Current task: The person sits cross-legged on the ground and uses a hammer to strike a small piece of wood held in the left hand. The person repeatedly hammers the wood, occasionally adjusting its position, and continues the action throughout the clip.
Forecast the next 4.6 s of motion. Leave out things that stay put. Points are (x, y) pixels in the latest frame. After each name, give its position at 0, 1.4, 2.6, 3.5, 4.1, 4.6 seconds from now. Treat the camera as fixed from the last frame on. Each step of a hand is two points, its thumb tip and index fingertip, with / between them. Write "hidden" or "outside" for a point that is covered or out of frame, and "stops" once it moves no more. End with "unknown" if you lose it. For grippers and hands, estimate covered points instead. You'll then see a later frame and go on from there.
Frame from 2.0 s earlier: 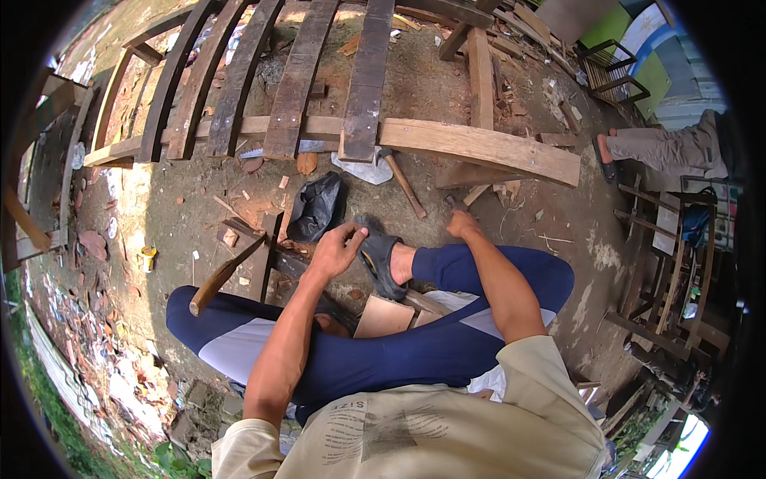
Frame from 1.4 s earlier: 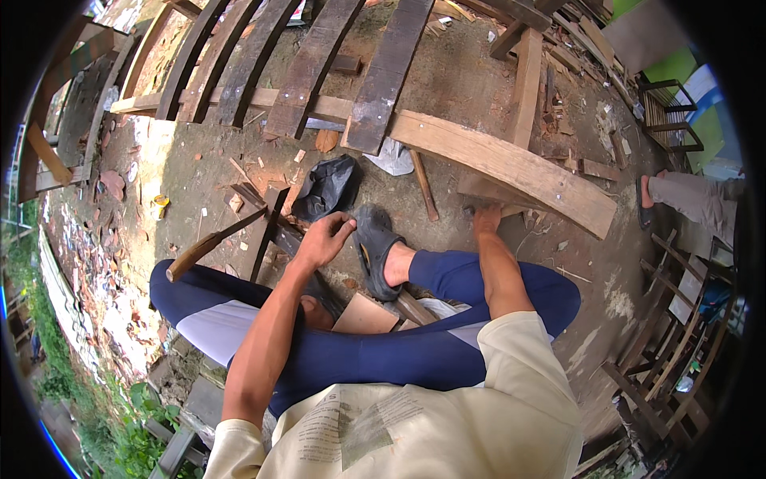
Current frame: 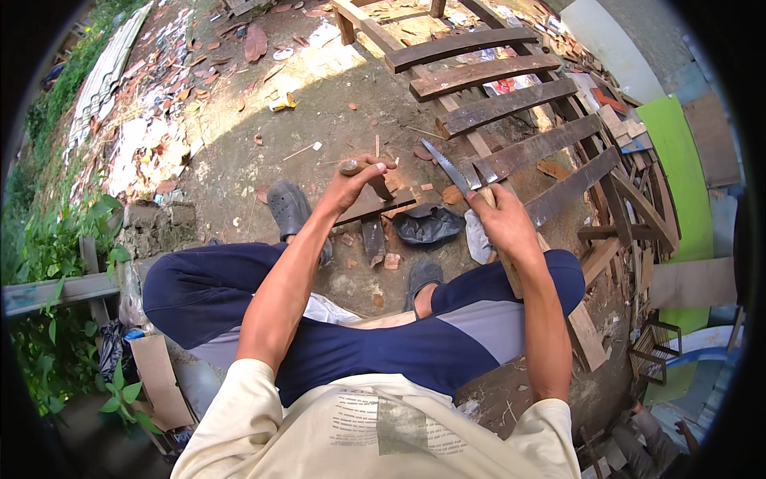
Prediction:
claw hammer with wooden handle: (499, 234) (467, 233) (474, 265) (489, 214) (420, 229) (438, 228)
machete-like blade with wooden handle: (369, 175) (408, 202) stops
left hand: (386, 170)/(390, 170) (435, 203)/(421, 201) (435, 214)/(426, 200) (433, 192)/(420, 197) (437, 203)/(424, 201) (433, 205)/(422, 197)
right hand: (471, 192)/(481, 200) (457, 233)/(453, 238) (442, 263)/(443, 268) (442, 215)/(457, 221) (410, 237)/(429, 251) (416, 245)/(433, 250)

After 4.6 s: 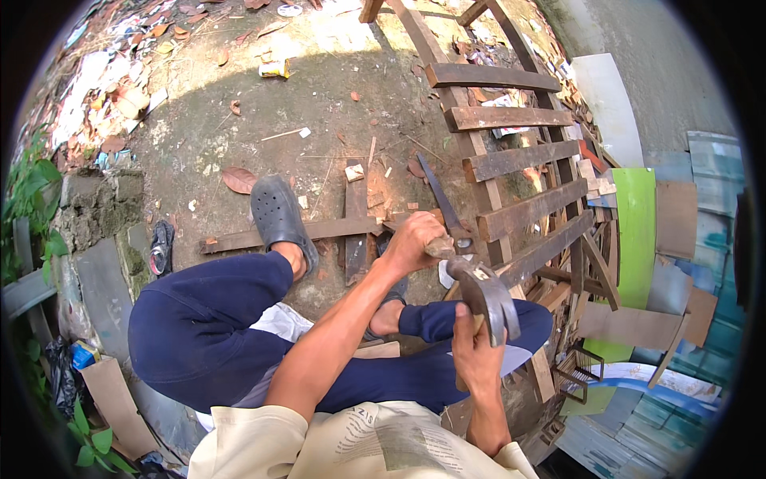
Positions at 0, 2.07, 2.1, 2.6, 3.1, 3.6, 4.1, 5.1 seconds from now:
claw hammer with wooden handle: (481, 307) (552, 367) (554, 371) (490, 304) (458, 292) (455, 290) (448, 291) (432, 274)
machete-like blade with wooden handle: (421, 238) (411, 243) (411, 242) (414, 234) (407, 225) (378, 197) (381, 147) (374, 169)
left hand: (444, 251)/(439, 243) (441, 247)/(434, 245) (442, 248)/(436, 245) (453, 240)/(441, 234) (421, 225)/(413, 225) (364, 164)/(363, 181) (389, 89)/(387, 98) (366, 116)/(363, 134)
right hand: (462, 322)/(469, 322) (526, 345)/(509, 349) (515, 346)/(504, 345) (473, 297)/(468, 304) (451, 278)/(443, 285) (448, 278)/(440, 286) (442, 278)/(439, 288) (419, 268)/(422, 279)

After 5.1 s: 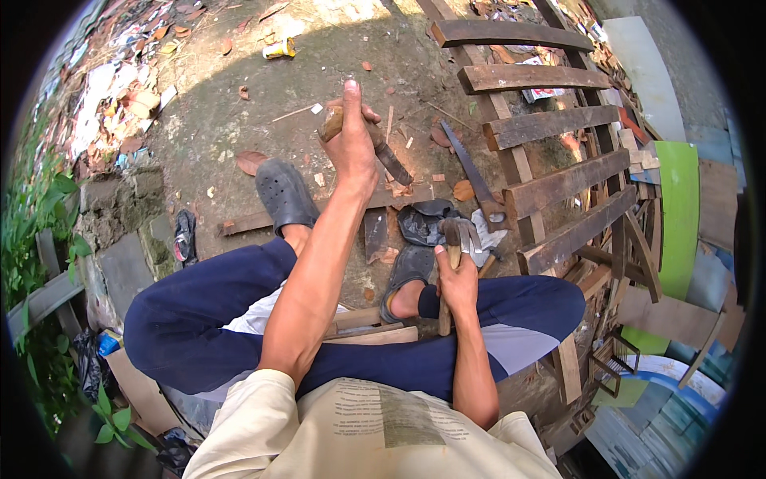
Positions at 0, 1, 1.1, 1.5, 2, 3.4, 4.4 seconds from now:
claw hammer with wooden handle: (454, 255) (454, 255) (456, 256) (450, 256) (448, 258) (532, 275) (498, 248)
machete-like blade with wooden handle: (371, 141) (375, 149) (357, 139) (373, 154) (385, 150) (422, 188) (419, 184)
left hand: (352, 83)/(356, 104) (402, 128)/(386, 134) (389, 113)/(375, 124) (402, 134)/(403, 146) (404, 144)/(417, 157) (454, 209)/(445, 196) (452, 203)/(440, 192)
right hand: (439, 248)/(444, 260) (439, 249)/(446, 254) (439, 249)/(446, 255) (435, 248)/(442, 258) (433, 248)/(439, 259) (483, 280)/(487, 266) (477, 247)/(484, 240)

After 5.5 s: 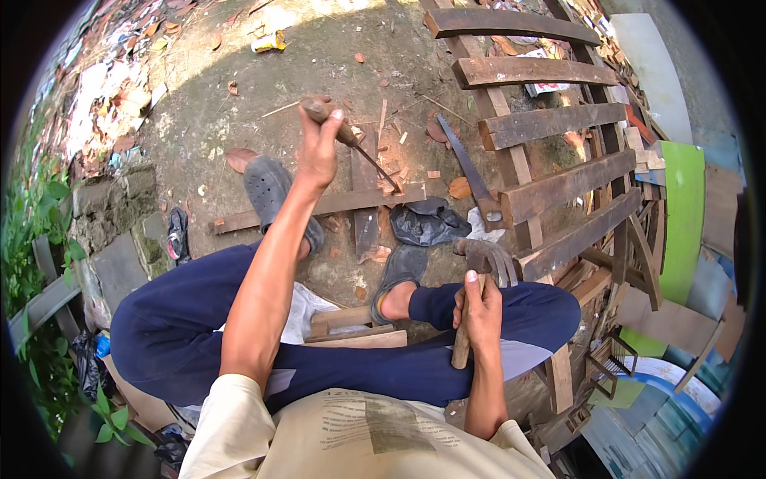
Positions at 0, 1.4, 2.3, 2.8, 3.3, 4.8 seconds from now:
claw hammer with wooden handle: (478, 285) (495, 259) (500, 214) (460, 220) (470, 269) (494, 265)
machete-like blade with wooden handle: (351, 139) (404, 164) (398, 175) (388, 168) (347, 139) (393, 141)
left hand: (337, 108)/(335, 109) (441, 174)/(419, 175) (421, 187)/(407, 185) (410, 168)/(401, 171) (360, 114)/(355, 129) (436, 135)/(418, 146)
right hand: (471, 271)/(463, 289) (490, 250)/(478, 262) (420, 229)/(439, 200) (439, 217)/(451, 217) (459, 257)/(456, 269) (478, 252)/(474, 268)

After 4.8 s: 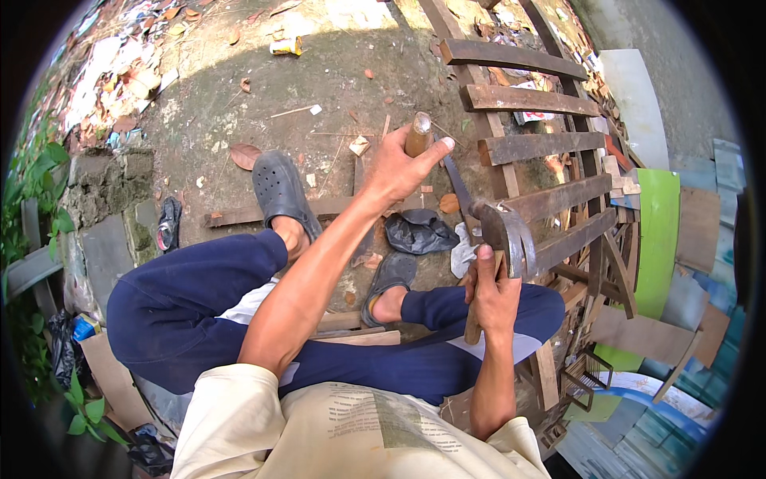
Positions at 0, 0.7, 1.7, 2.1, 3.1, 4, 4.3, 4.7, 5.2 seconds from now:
claw hammer with wooden handle: (496, 256) (509, 197) (501, 180) (508, 185) (487, 149) (541, 203) (531, 210) (512, 233) (464, 241)
machete-like blade with wooden handle: (413, 146) (433, 158) (432, 167) (408, 144) (426, 153) (429, 173) (432, 178) (394, 176) (374, 152)
left hand: (452, 144)/(432, 154) (456, 171)/(451, 159) (452, 178)/(445, 170) (439, 164)/(424, 159) (453, 164)/(447, 153) (453, 192)/(435, 184) (445, 194)/(439, 182) (417, 180)/(401, 176) (382, 117)/(372, 134)
right hand: (483, 243)/(477, 260) (489, 185)/(495, 209) (480, 172)/(491, 207) (487, 179)/(490, 208) (461, 151)/(478, 171) (497, 190)/(498, 223) (488, 201)/(492, 195) (488, 220)/(483, 226) (453, 228)/(451, 254)

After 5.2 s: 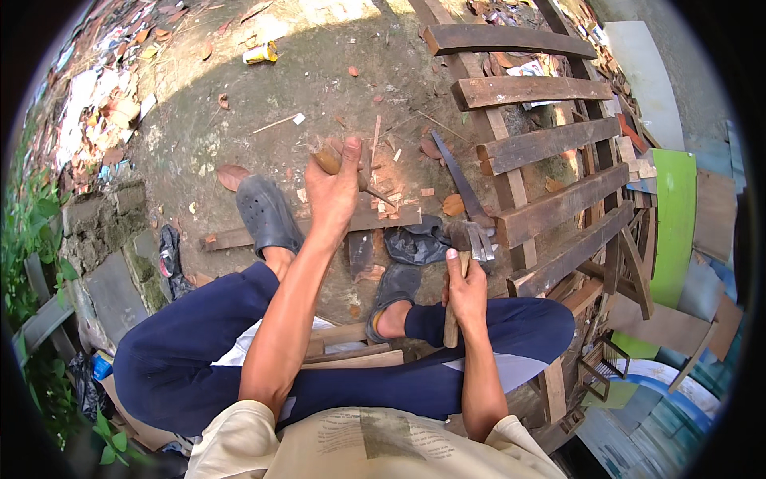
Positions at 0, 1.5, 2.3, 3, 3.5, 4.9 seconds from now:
claw hammer with wooden handle: (464, 261) (546, 273) (495, 271) (482, 299) (475, 289) (468, 288)
machete-like blade with wooden handle: (353, 177) (416, 200) (422, 212) (414, 225) (413, 214) (384, 190)
left hand: (356, 138)/(350, 154) (463, 202)/(444, 210) (458, 230)/(444, 223) (450, 246)/(428, 228) (438, 232)/(433, 214) (435, 190)/(413, 198)
right hand: (452, 249)/(451, 275) (520, 280)/(502, 268) (484, 275)/(483, 286) (492, 307)/(489, 308) (462, 284)/(464, 301) (466, 279)/(452, 298)

